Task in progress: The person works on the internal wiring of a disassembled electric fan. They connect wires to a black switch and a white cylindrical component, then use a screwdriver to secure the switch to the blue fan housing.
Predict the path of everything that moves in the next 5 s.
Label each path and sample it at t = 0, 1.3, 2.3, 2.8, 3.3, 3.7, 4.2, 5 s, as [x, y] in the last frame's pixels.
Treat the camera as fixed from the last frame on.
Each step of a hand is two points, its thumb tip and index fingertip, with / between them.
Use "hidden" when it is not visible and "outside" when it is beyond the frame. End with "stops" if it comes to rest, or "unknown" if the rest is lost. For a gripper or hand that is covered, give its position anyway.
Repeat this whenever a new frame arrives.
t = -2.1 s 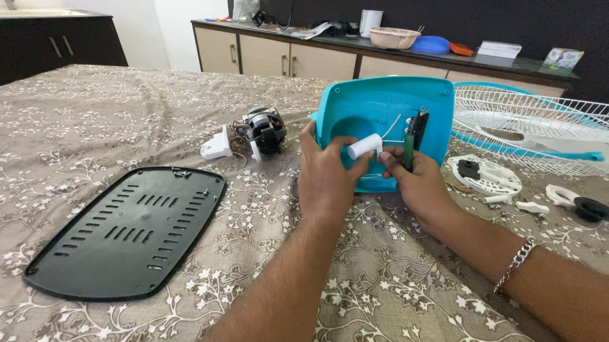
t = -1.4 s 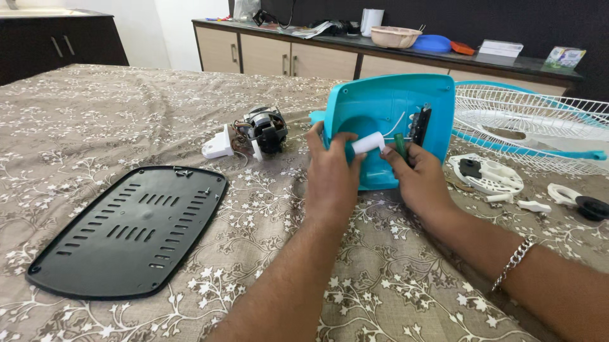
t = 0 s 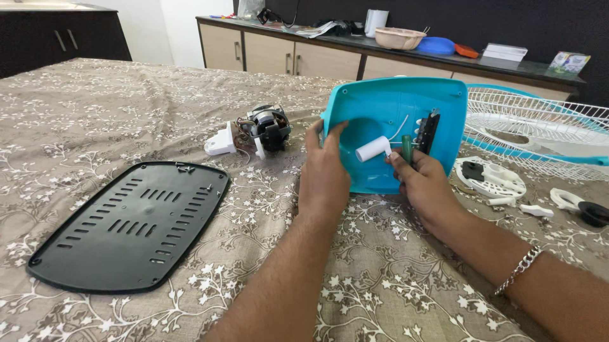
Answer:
white cylindrical capacitor: [373, 149] [374, 146] [378, 147] [377, 147] [376, 147] [384, 145] stops
left hand: [330, 167]/[340, 125] [362, 160]/[353, 133] [372, 164]/[356, 134] [383, 164]/[364, 145] [381, 163]/[364, 140] [382, 162]/[367, 145] [389, 161]/[375, 143] [386, 161]/[370, 140]
right hand: [394, 157]/[386, 164] [395, 156]/[387, 160] [398, 154]/[390, 156] [397, 154]/[390, 162] [399, 155]/[391, 160] [404, 152]/[396, 158] [405, 154]/[398, 158] [400, 156]/[390, 160]

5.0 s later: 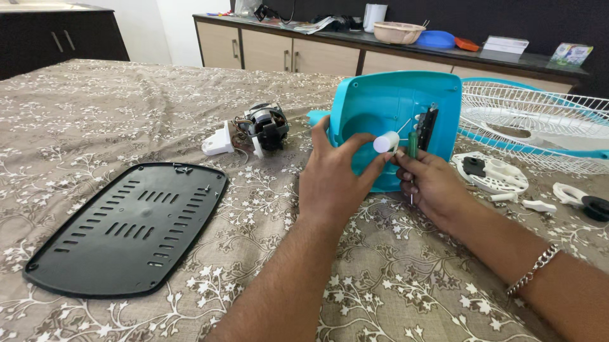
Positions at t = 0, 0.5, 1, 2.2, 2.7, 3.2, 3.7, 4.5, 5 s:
white cylindrical capacitor: [386, 143] [372, 150] hidden [375, 137] [375, 136] [374, 136] [374, 135] hidden hidden
green-handled screwdriver: [413, 147] [408, 148] [408, 148] [444, 152] [439, 165] [438, 156] [429, 159] [430, 160] [422, 159]
left hand: [385, 159]/[369, 138] [370, 163]/[353, 126] [385, 165]/[395, 146] [384, 156]/[390, 149] [382, 153]/[386, 147] [390, 157]/[388, 149] [386, 157]/[391, 147] [389, 158]/[389, 144] [389, 155]/[383, 148]
right hand: [400, 154]/[390, 159] [391, 155]/[388, 156] [395, 155]/[390, 158] [426, 155]/[421, 153] [427, 172]/[437, 159] [421, 159]/[432, 149] [417, 163]/[428, 152] [417, 163]/[426, 153] [409, 166]/[428, 149]

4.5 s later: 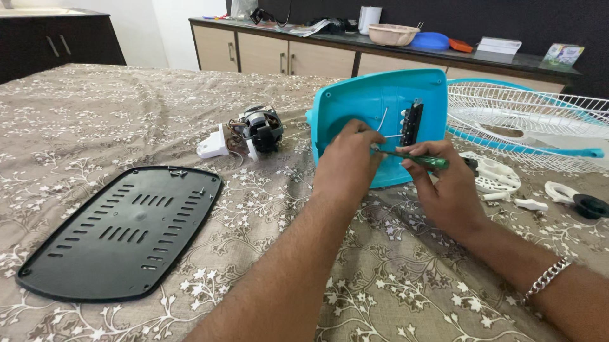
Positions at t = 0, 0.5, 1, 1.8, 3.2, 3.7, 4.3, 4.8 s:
blue fan base housing: [381, 126] [381, 127] [381, 127] [382, 126] [380, 127] [382, 127] [391, 133] [390, 133]
green-handled screwdriver: [421, 160] [412, 159] [412, 157] [407, 156] [408, 154] [405, 163] [406, 162] [395, 159]
left hand: [381, 158]/[381, 145] [381, 156]/[375, 148] [382, 155]/[375, 149] [379, 153]/[376, 150] [351, 129]/[313, 106] [321, 121]/[310, 118] [328, 120]/[315, 118] [327, 121]/[316, 119]
right hand: [408, 163]/[417, 153] [400, 166]/[418, 149] [401, 165]/[419, 148] [404, 165]/[409, 148] [402, 168]/[408, 147] [401, 172]/[397, 152] [409, 174]/[406, 149] [398, 179]/[390, 155]

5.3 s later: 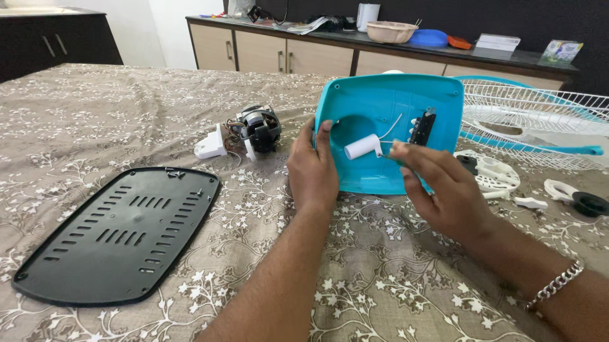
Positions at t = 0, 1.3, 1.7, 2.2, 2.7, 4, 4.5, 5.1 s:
blue fan base housing: [390, 133] [385, 132] [381, 135] [388, 142] [390, 144] stops
green-handled screwdriver: [396, 160] [426, 156] [454, 150] [443, 156] [442, 156] [441, 157] [436, 167] [432, 170]
left hand: [327, 120]/[314, 119] [315, 122]/[309, 122] [311, 134]/[292, 114] [424, 110]/[427, 86] [427, 126]/[426, 108] [419, 125]/[423, 110] [412, 137]/[427, 110] [410, 132]/[425, 110]
right hand: [402, 174]/[397, 148] [409, 164]/[421, 146] [435, 146]/[440, 135] [410, 163]/[434, 131] [412, 164]/[429, 144] [416, 171]/[434, 145] [415, 175]/[431, 165] [415, 175]/[427, 168]

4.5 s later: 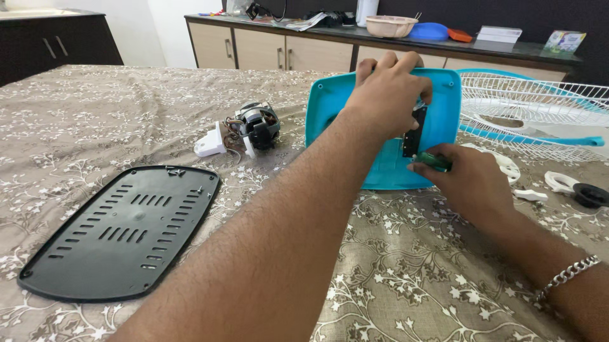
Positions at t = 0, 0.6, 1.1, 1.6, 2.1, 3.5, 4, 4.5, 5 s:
blue fan base housing: [386, 141] [386, 142] [387, 141] [388, 141] [387, 141] [382, 129] stops
green-handled screwdriver: [433, 161] [429, 164] [429, 165] [428, 164] [428, 163] [438, 156] [434, 160] [432, 161] [457, 154]
left hand: [408, 132]/[424, 104] [407, 126]/[422, 104] [406, 122]/[425, 106] [406, 123]/[423, 106] [406, 125]/[424, 105] [427, 65]/[425, 43] [211, 149]/[171, 153] [209, 185]/[171, 184] [256, 113]/[245, 126]
right hand: [412, 170]/[428, 159] [412, 169]/[425, 163] [414, 172]/[427, 167] [410, 169]/[424, 168] [408, 169]/[422, 168] [412, 162]/[441, 143] [411, 165]/[436, 149] [408, 169]/[432, 155] [428, 148]/[427, 140]

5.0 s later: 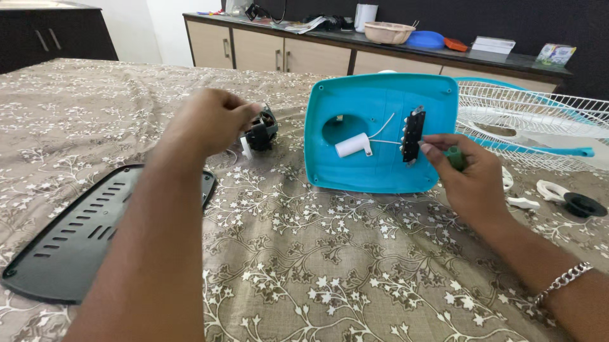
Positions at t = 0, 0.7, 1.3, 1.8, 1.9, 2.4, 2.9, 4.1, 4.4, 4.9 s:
green-handled screwdriver: [455, 158] [443, 158] [467, 135] [468, 103] [463, 101] [455, 101] [457, 101] [446, 119] [441, 114] [442, 113]
left hand: [255, 112]/[243, 125] [411, 144]/[392, 127] [419, 120]/[443, 83] [413, 121]/[422, 109] [415, 121]/[423, 109] [417, 119]/[424, 106] [426, 116]/[424, 104] [412, 121]/[425, 98] [414, 124]/[423, 106] [415, 126]/[423, 101]
right hand: [426, 151]/[425, 143] [416, 159]/[414, 149] [431, 140]/[433, 138] [442, 113]/[435, 112] [440, 112]/[433, 114] [432, 111]/[429, 115] [430, 110]/[428, 116] [432, 124]/[433, 109] [430, 120]/[441, 108] [433, 125]/[433, 105]

